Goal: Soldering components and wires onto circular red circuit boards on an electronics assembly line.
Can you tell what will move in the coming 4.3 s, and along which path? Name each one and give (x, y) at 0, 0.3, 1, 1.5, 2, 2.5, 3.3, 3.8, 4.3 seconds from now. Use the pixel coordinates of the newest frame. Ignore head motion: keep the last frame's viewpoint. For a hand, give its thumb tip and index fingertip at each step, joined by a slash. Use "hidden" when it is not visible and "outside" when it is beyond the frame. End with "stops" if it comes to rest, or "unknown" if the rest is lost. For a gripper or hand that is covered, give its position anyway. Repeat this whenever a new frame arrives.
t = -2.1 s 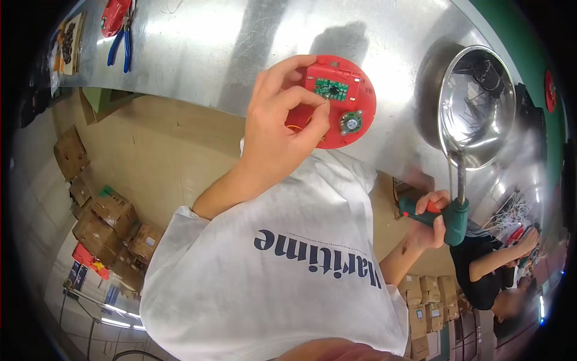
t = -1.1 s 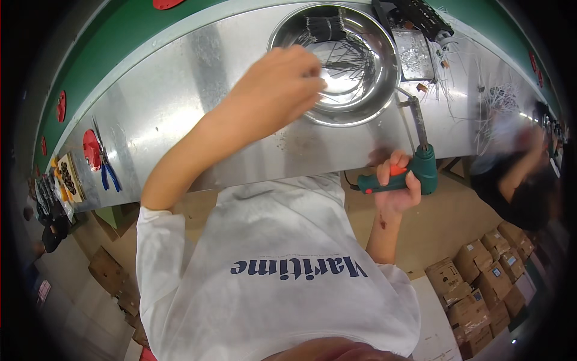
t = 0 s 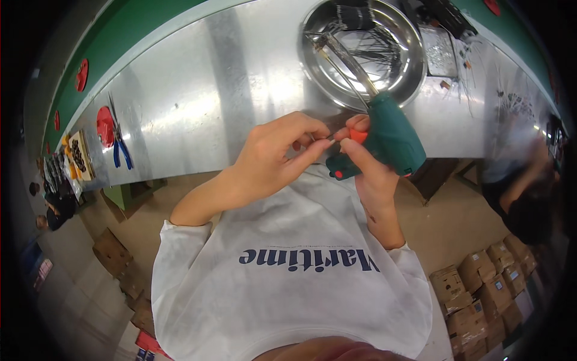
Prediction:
green soldering gun: (389, 134) (378, 123) (413, 134) (394, 134) (364, 146) (322, 129) (306, 122) stops
round red circuit board plate: (82, 74) (82, 74) (91, 65) (156, 26) (251, 134) stops
short thin black wire: (331, 137) hidden hidden hidden hidden hidden (269, 156) (266, 151) (269, 157)
left hand: (323, 143)/(322, 133) (316, 147)/(314, 137) (95, 65)/(86, 77) (154, 32)/(145, 19) (219, 157)/(211, 133) (249, 161)/(251, 154) (261, 166)/(263, 161) (257, 161)/(260, 156) (270, 166)/(268, 158)
right hand: (347, 145)/(358, 124) (329, 137)/(344, 108) (370, 146)/(386, 127) (348, 149)/(365, 121) (323, 167)/(337, 142) (291, 162)/(294, 131) (274, 158)/(278, 130) (275, 154)/(279, 124) (274, 156)/(276, 128)

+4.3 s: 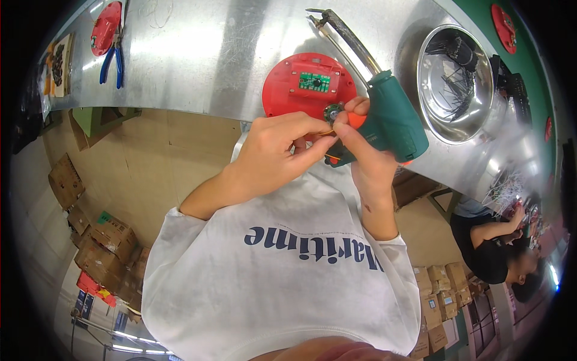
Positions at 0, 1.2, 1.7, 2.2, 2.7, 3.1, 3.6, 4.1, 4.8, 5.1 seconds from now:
green soldering gun: (394, 117) (415, 159) (410, 173) (409, 180) (430, 185) (454, 197) (456, 197) (453, 197) (451, 193) (451, 176)
short thin black wire: (333, 132) (314, 94) (315, 94) (314, 94) (312, 93) (310, 94) hidden hidden hidden hidden
short thin black wire: hidden hidden hidden hidden hidden hidden hidden hidden (454, 98) (416, 148)
left hand: (329, 142)/(329, 133) (308, 103)/(310, 97) (309, 101)/(310, 99) (309, 101)/(310, 99) (308, 101)/(308, 99) (306, 100)/(301, 103) (288, 98)/(308, 55) outside (426, 102)/(439, 102) (406, 151)/(421, 146)
right hand: (339, 133)/(358, 107) (385, 159)/(382, 148) (381, 173)/(380, 156) (372, 180)/(378, 169) (400, 187)/(399, 162) (440, 197)/(444, 175) (443, 199)/(440, 183) (443, 197)/(439, 183) (443, 193)/(437, 179) (423, 166)/(436, 154)

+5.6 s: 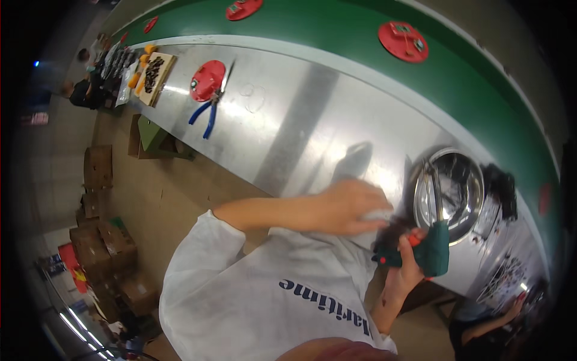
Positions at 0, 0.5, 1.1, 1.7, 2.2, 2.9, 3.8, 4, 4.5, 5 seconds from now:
green soldering gun: (433, 248) (434, 263) (420, 256) (402, 243) (394, 229) (396, 223) (409, 259) (410, 265) stops
round red circuit board plate: (243, 8) (257, 6) (338, 195) (339, 200) stops
short thin black wire: hidden hidden hidden (346, 258) (348, 234) (351, 230) (342, 203) stops
left hand: (379, 218)/(384, 208) (260, 9)/(242, 11) (330, 190)/(357, 172) (324, 223)/(332, 216) (337, 233)/(343, 229) (342, 234)/(345, 229) (338, 207)/(339, 205) stops
right hand: (401, 240)/(422, 229) (403, 255)/(423, 247) (382, 253)/(404, 239) (362, 252)/(380, 231) (355, 230)/(371, 217) (359, 230)/(371, 215) (387, 260)/(389, 247) (384, 265)/(386, 254) (385, 268)/(389, 256) (384, 269)/(386, 261)

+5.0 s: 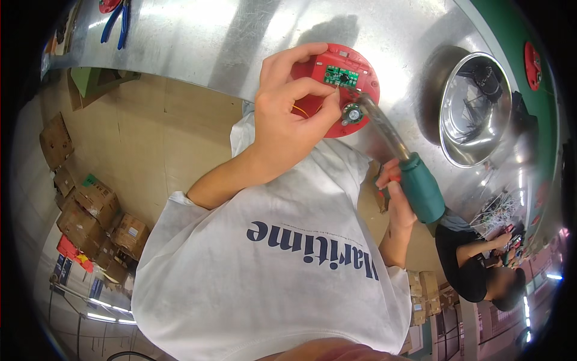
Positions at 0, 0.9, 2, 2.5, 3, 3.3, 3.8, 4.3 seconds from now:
green soldering gun: (420, 187) (448, 216) (445, 212) (445, 211) (445, 211) (446, 211) (447, 210) (451, 189)
short thin black wire: hidden hidden (474, 115) (468, 128) (471, 125) (474, 123) (448, 164) hidden
left hand: (332, 96)/(332, 94) (323, 93)/(328, 71) (456, 97)/(466, 102) (465, 129)/(464, 119) (466, 126)/(464, 118) (468, 123)/(465, 115) (441, 164)/(438, 154) (408, 171)/(406, 164)
right hand: (388, 182)/(389, 171) (434, 212)/(434, 196) stops

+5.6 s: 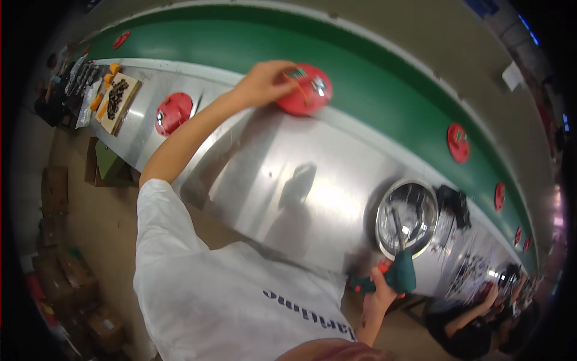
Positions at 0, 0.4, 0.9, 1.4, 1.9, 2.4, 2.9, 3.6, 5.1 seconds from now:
green soldering gun: (401, 272) (388, 275) (372, 263) (366, 253) (368, 252) (367, 247) (365, 249) (380, 283) (385, 282)
round red circuit board plate: (303, 89) (315, 238) (315, 235) stops
short thin black wire: hidden hidden (324, 269) (320, 269) (328, 260) (328, 258) (329, 260) (318, 234) (316, 234)
left hand: (287, 86)/(286, 67) (297, 233)/(313, 217) (316, 257)/(317, 252) (319, 263)/(323, 260) (319, 265)/(320, 261) (320, 260)/(325, 257) (318, 259)/(323, 255) (315, 240)/(317, 238) (314, 239)/(314, 238)
right hand: (372, 271)/(388, 259) (355, 277)/(373, 264) (336, 271)/(352, 253) (331, 258)/(343, 244) (332, 259)/(345, 245) (335, 257)/(344, 243) (338, 256)/(346, 244) (359, 285)/(358, 277) (367, 290)/(367, 267)

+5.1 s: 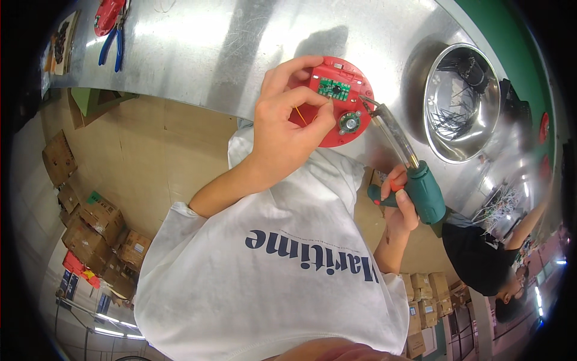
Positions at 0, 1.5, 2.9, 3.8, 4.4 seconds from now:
green soldering gun: (424, 191) (461, 223) (427, 195) (436, 203) (436, 205)
round red circuit board plate: (330, 101) (304, 86) outside stops
round red circuit board plate: hidden hidden hidden (316, 5) (343, 53)
left hand: (327, 108)/(327, 106) (312, 88)/(336, 54) unknown
right hand: (398, 197)/(402, 162) (456, 207)/(458, 203) (413, 193)/(410, 177) (425, 206)/(421, 186) (427, 206)/(424, 188)

